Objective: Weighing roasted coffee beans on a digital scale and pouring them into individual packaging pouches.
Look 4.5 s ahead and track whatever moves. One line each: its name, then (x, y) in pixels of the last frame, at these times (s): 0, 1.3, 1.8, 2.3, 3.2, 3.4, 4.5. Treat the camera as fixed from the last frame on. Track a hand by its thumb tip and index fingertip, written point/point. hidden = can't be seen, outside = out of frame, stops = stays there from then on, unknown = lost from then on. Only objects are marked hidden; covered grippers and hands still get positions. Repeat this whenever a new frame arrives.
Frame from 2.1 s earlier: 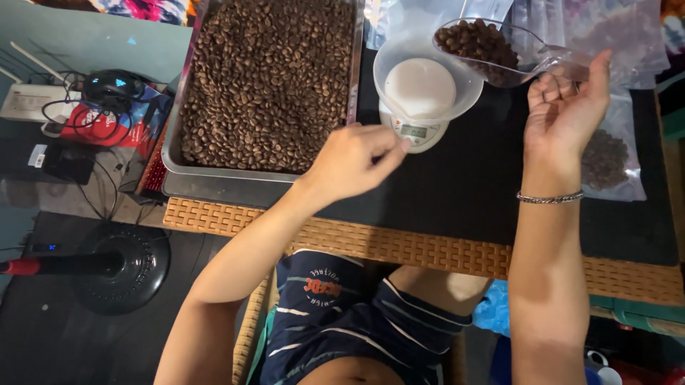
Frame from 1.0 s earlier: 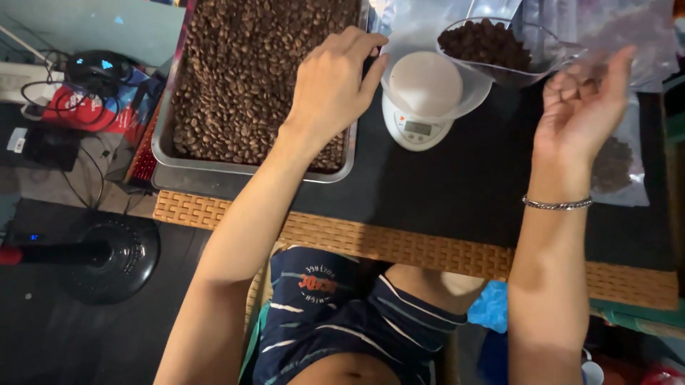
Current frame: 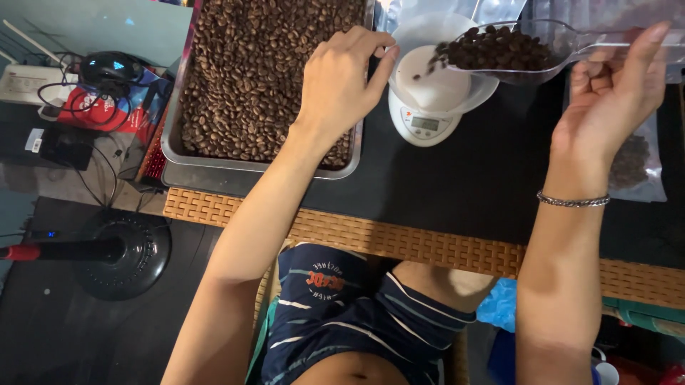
clear plastic scoop: (533, 51) (538, 54) (541, 56) (544, 58) (554, 58) stops
right hand: (655, 38)/(628, 30) (659, 43)/(628, 37) (669, 44)/(654, 18) (674, 42)/(657, 19) outside/(658, 24) outside/(653, 33) (680, 34)/(641, 51)

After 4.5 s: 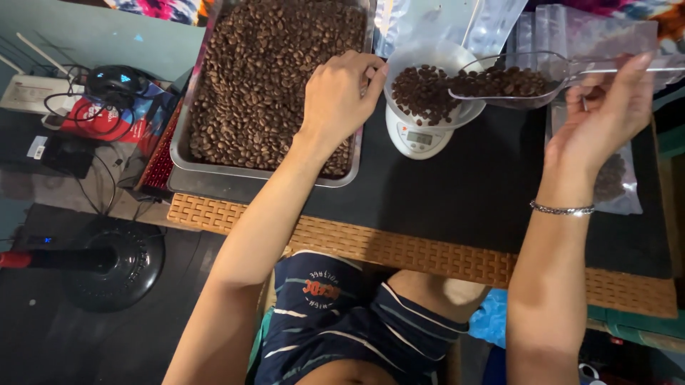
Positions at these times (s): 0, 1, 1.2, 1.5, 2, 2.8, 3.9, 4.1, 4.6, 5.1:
clear plastic scoop: (533, 78) (528, 78) (529, 79) (524, 80) (519, 84) (540, 74) (531, 79) (532, 78) (545, 73) (544, 70)
left hand: (381, 70)/(382, 69) (382, 71)/(381, 69) (382, 73)/(383, 70) (381, 75)/(384, 71) (381, 76)/(386, 75) (384, 76)/(386, 74) (384, 76)/(386, 74) (385, 77)/(387, 73) (450, 136)/(444, 107) (395, 75)/(396, 56)
right hand: (641, 63)/(610, 77) (637, 65)/(609, 64) (640, 67)/(618, 56) (636, 65)/(604, 70) (625, 63)/(600, 62) (647, 73)/(618, 59) (640, 67)/(614, 64) (642, 67)/(611, 67) (644, 72)/(613, 73) (629, 75)/(603, 77)

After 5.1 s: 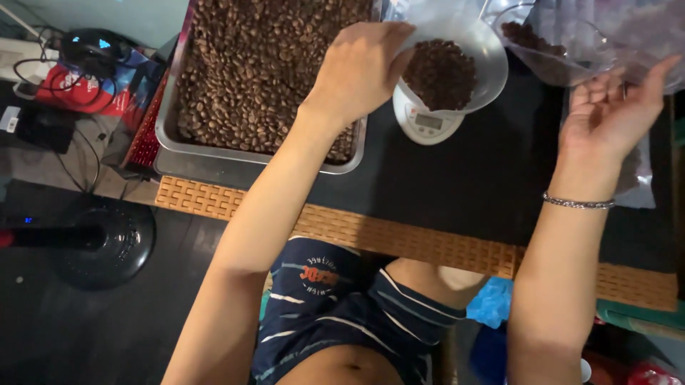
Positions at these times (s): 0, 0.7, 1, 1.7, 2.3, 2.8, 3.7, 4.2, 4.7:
clear plastic scoop: (569, 50) (567, 35) (521, 21) (386, 60) (317, 90) (325, 97) stops
silver pouch with clear front: (455, 6) (455, 6) (455, 6) (455, 6) (455, 6) (455, 6) (455, 6) outside outside
left hand: (409, 51)/(412, 29) (373, 33)/(375, 27) (366, 14)/(373, 5) (325, 14)/(335, 3) (339, 10)/(339, 17) (361, 34)/(347, 10) (366, 37)/(355, 12) (367, 37)/(355, 12) (389, 30)/(398, 5)
right hand: (670, 60)/(636, 61) (668, 60)/(634, 60) (626, 47)/(603, 43) (482, 117)/(484, 99) (299, 198)/(322, 166) (518, 107)/(489, 119) (473, 13)/(498, 16) (519, 0)/(521, 15) (524, 99)/(521, 111)

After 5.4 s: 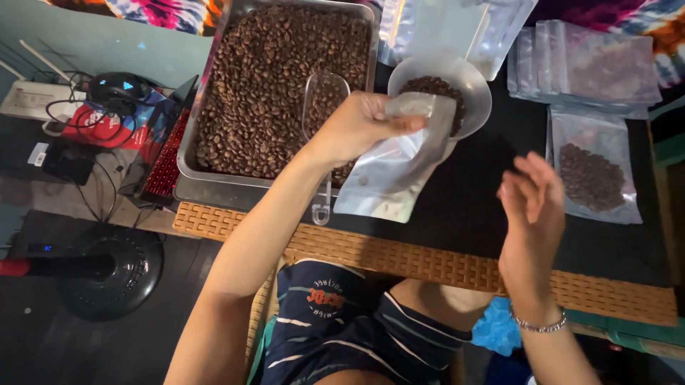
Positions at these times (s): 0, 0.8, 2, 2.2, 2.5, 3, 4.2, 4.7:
translucent plastic weighing bowl: (441, 92) (441, 92) (441, 92) (441, 92) (441, 92) (438, 99) (464, 90) (467, 93)
silver pouch with clear front: (396, 158) (405, 201) (428, 242) (430, 240) (432, 237) (441, 226) (440, 215) (435, 215)
left hand: (419, 129)/(427, 119) (444, 185)/(406, 178) (437, 181)/(430, 161) (439, 181)/(430, 157) (441, 196)/(432, 168) (461, 191)/(448, 159) (456, 178)/(438, 155) (420, 140)/(411, 140)
right hand: (508, 184)/(530, 157) (455, 184)/(471, 165) (442, 188)/(439, 187) (442, 181)/(430, 181) (430, 164)/(417, 156) (494, 82)/(472, 110) (522, 99)/(510, 82) (524, 102)/(514, 83)

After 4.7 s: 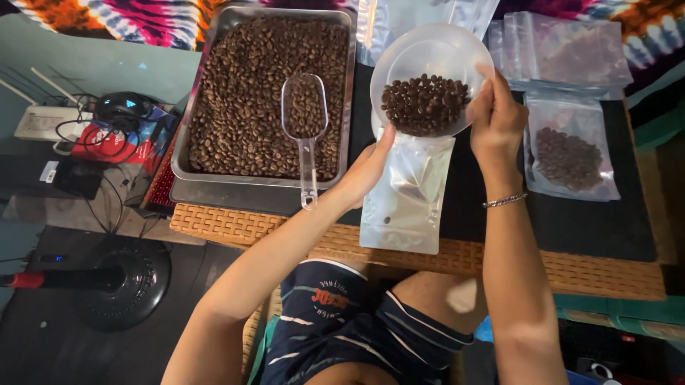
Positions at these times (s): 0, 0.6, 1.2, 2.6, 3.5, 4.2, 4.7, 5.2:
left hand: (389, 127)/(389, 131) (394, 130)/(397, 126) (400, 134)/(390, 138) (372, 126)/(383, 114) (366, 126)/(398, 123) (376, 120)/(387, 107) (382, 125)/(417, 124) (386, 125)/(421, 127)
right hand: (486, 86)/(477, 69) (486, 90)/(481, 66) (491, 90)/(484, 66) (496, 91)/(494, 67) (497, 89)/(493, 66) (503, 93)/(504, 69) (502, 89)/(496, 67) (505, 90)/(497, 67)

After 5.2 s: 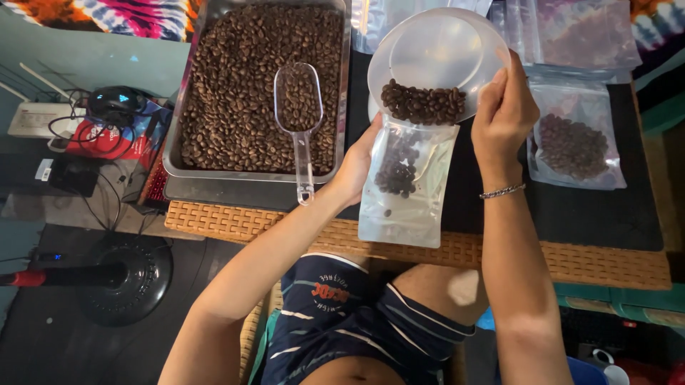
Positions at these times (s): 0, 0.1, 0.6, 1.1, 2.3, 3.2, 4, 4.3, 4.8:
translucent plastic weighing bowl: (438, 67) (439, 68) (439, 70) (437, 69) (439, 73) (443, 74) (446, 73) (446, 74) (447, 79)
left hand: (380, 116)/(417, 117) (383, 117)/(411, 105) (381, 117)/(413, 111) (383, 119)/(410, 116) (379, 117)/(412, 117) (378, 118)/(408, 138) (379, 117)/(415, 130) (382, 116)/(418, 117) (382, 114)/(425, 119)
right hand: (505, 75)/(496, 52) (506, 75)/(500, 52) (507, 78)/(506, 52) (505, 78)/(506, 52) (510, 82)/(511, 55) (514, 83)/(516, 56) (520, 89)/(525, 57) (519, 90)/(526, 58) (521, 95)/(529, 63)

